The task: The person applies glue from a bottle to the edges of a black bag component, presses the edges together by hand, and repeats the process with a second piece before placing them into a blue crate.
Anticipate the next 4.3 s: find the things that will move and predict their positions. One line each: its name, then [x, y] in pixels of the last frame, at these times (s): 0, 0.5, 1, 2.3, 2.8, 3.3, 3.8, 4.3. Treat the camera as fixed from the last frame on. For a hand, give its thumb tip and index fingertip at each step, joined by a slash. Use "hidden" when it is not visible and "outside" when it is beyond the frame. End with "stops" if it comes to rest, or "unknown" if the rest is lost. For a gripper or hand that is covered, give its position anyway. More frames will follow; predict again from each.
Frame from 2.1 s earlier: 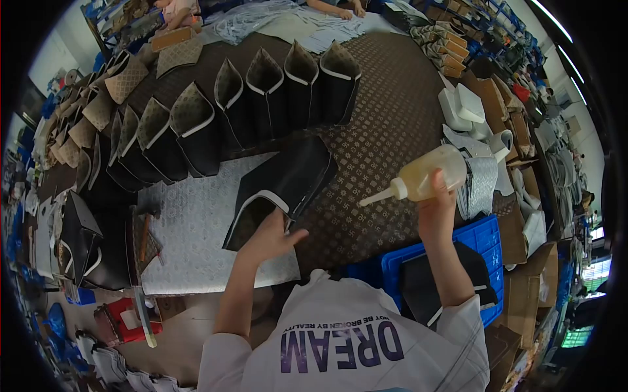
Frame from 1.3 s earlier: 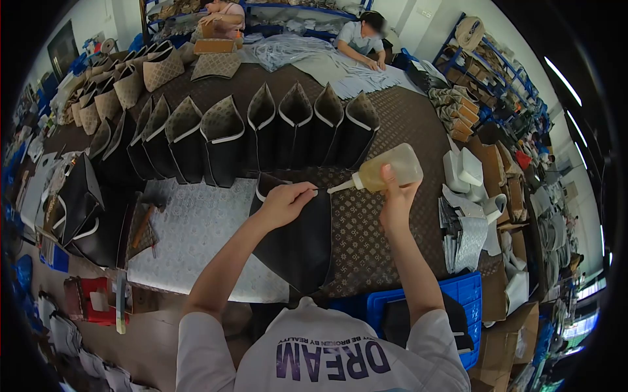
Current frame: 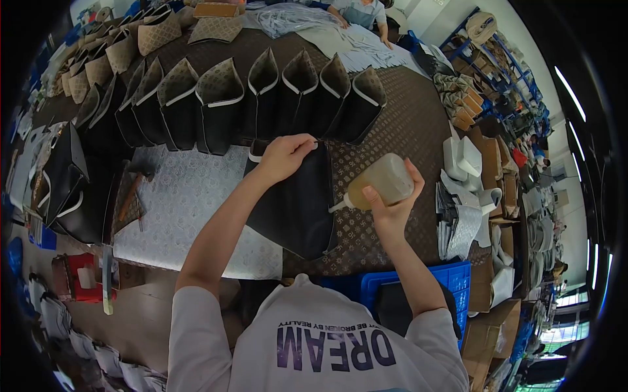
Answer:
glue squeeze bottle: [379, 183] [374, 208] [382, 171] [463, 287] [449, 337] [437, 351] [435, 361] [444, 324]
black bag shell with white trim: [294, 199] [295, 186] [294, 198] [358, 195] [407, 128] [388, 116] stops
black bag shell with white trim: [400, 306] [400, 306] [400, 306] [400, 306] [400, 306] [400, 306] [406, 301] [382, 246]
left hand: [312, 145]/[312, 143] [301, 127]/[300, 128] [310, 147]/[303, 155] [413, 162]/[409, 165] [426, 97]/[424, 92] [415, 192]/[423, 193] [416, 344]/[421, 335] [381, 220]/[392, 220]
right hand: [365, 189]/[408, 162] [357, 214]/[402, 191] [375, 172]/[412, 154] [475, 291]/[467, 283] [460, 346]/[453, 337] [447, 360]/[442, 351] [442, 371]/[440, 359] [452, 329]/[448, 318]

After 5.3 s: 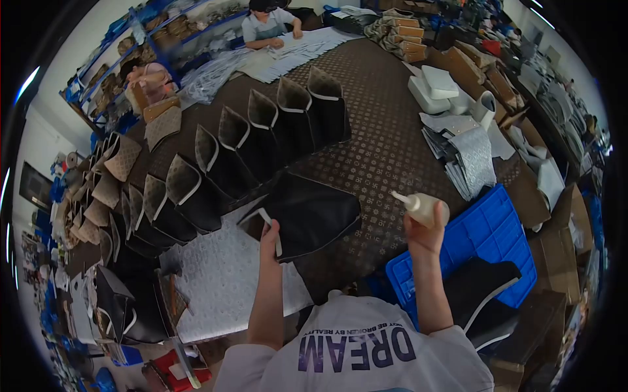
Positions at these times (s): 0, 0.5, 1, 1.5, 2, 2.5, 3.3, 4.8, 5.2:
glue squeeze bottle: [425, 209] [322, 182] [336, 182] [360, 131] [316, 160] [311, 163] [311, 169] [366, 178] [324, 149]
black bag shell with white trim: [304, 216] [303, 246] [308, 242] [265, 217] [286, 244] [295, 246] [291, 243] [282, 216] [302, 241]
left hand: [274, 219]/[278, 210] [254, 262]/[285, 245] [275, 254]/[290, 239] [245, 236]/[254, 223] [282, 263]/[298, 259] [299, 270]/[310, 270] [290, 259]/[305, 260] [288, 243]/[273, 217] [268, 209]/[269, 196]
right hand: [441, 203]/[427, 200] [326, 177]/[332, 166] [337, 176]/[355, 176] [352, 138]/[387, 106] [303, 164]/[333, 136] [299, 166]/[327, 139] [299, 172]/[322, 144] [372, 175]/[373, 160] [316, 151]/[340, 124]

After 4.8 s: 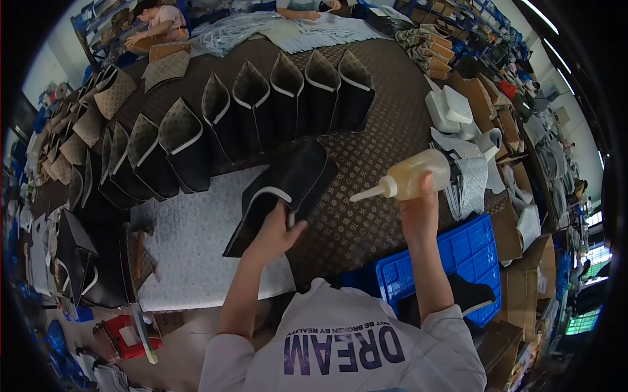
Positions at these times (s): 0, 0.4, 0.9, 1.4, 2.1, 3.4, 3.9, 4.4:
glue squeeze bottle: [415, 176] [395, 136] [383, 139] [378, 150] [376, 206] [369, 180] [453, 216] [482, 198]
black bag shell with white trim: [285, 191] [300, 226] [298, 229] [296, 226] [298, 213] [297, 217] [330, 186] [324, 203]
left hand: [309, 223]/[295, 192] [296, 181]/[300, 167] [307, 179]/[313, 173] [303, 172]/[309, 165] [296, 157]/[300, 151] [293, 159]/[295, 154] [319, 231]/[300, 225] [270, 179]/[293, 181]
right hand: [429, 176]/[421, 162] [397, 136]/[411, 118] [376, 137]/[408, 118] [370, 147]/[400, 128] [367, 209]/[402, 181] [362, 184]/[390, 151] [467, 211]/[461, 204] [497, 197]/[492, 186]

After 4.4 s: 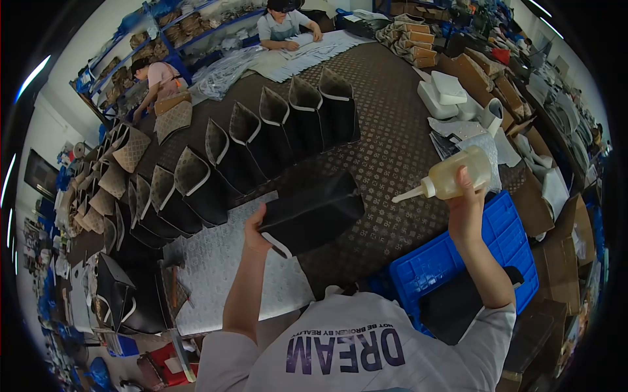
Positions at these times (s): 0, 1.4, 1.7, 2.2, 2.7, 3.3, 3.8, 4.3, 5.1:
glue squeeze bottle: [455, 174] [343, 155] [344, 157] [360, 175] [362, 198] [359, 236] [358, 184] [351, 171] [349, 142]
black bag shell with white trim: [310, 215] [288, 228] [288, 228] [287, 227] [288, 224] [290, 222] [286, 224] [284, 225] [294, 233]
left hand: [258, 203]/[279, 201] [293, 254]/[313, 249] [292, 252]/[313, 246] [291, 253]/[308, 244] [294, 246]/[314, 238] [292, 242]/[314, 234] [284, 254]/[303, 244] [277, 251]/[299, 243] [287, 197]/[288, 189]
right hand: [466, 167]/[467, 158] [331, 158]/[365, 133] [332, 159]/[364, 136] [354, 165]/[371, 163] [356, 193]/[380, 182] [350, 242]/[378, 213] [357, 177]/[374, 176] [343, 166]/[372, 156] [338, 147]/[374, 112]

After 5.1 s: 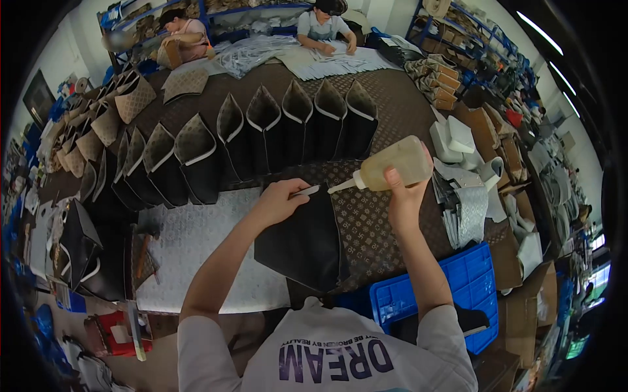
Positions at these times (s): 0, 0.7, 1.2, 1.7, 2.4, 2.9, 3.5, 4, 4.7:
glue squeeze bottle: [394, 166] [381, 165] [369, 183] [368, 215] [359, 241] [389, 225] [363, 193] [487, 297] [468, 381]
black bag shell with white trim: [302, 236] [307, 244] [307, 241] [308, 230] [302, 224] [302, 233] [301, 242] [369, 220] [388, 127]
left hand: [305, 198]/[308, 190] [318, 199]/[318, 198] [316, 193]/[317, 190] [309, 181]/[309, 180] [294, 177]/[294, 176] [292, 183]/[292, 182] [300, 194]/[301, 191] [413, 194]/[412, 189] [394, 121]/[390, 122]
right hand: [389, 168]/[420, 146] [371, 165]/[409, 147] [353, 187]/[392, 159] [351, 224]/[391, 195] [344, 251]/[373, 221] [375, 240]/[417, 199] [348, 211]/[387, 164] [496, 300]/[491, 291] [475, 386]/[474, 378]

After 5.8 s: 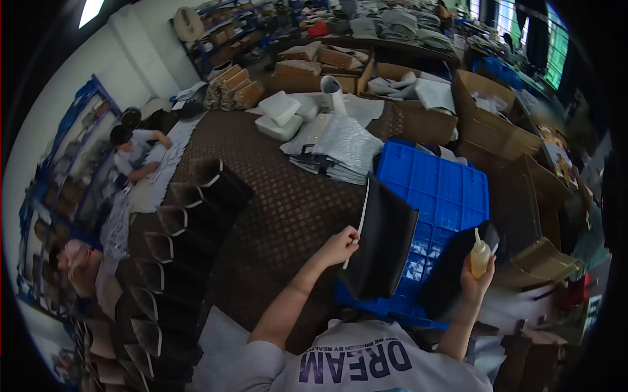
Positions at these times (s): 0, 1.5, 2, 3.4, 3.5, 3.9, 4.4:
glue squeeze bottle: [480, 257] [311, 231] [227, 246] [237, 250] [241, 249] [250, 262] [262, 283]
black bag shell with white trim: [379, 238] [227, 313] [222, 315] [260, 318] [259, 317] [253, 313] [250, 310]
left hand: [357, 245]/[357, 238] [190, 355]/[193, 334] [206, 344]/[208, 330] [257, 337]/[270, 323] [256, 336]/[268, 322] [253, 328]/[262, 314] [248, 322]/[257, 308]
right hand: [494, 257]/[484, 251] [310, 227]/[315, 210] [225, 262]/[221, 209] [227, 255]/[236, 225] [231, 254]/[240, 225] [240, 265]/[250, 235] [252, 288]/[264, 252]

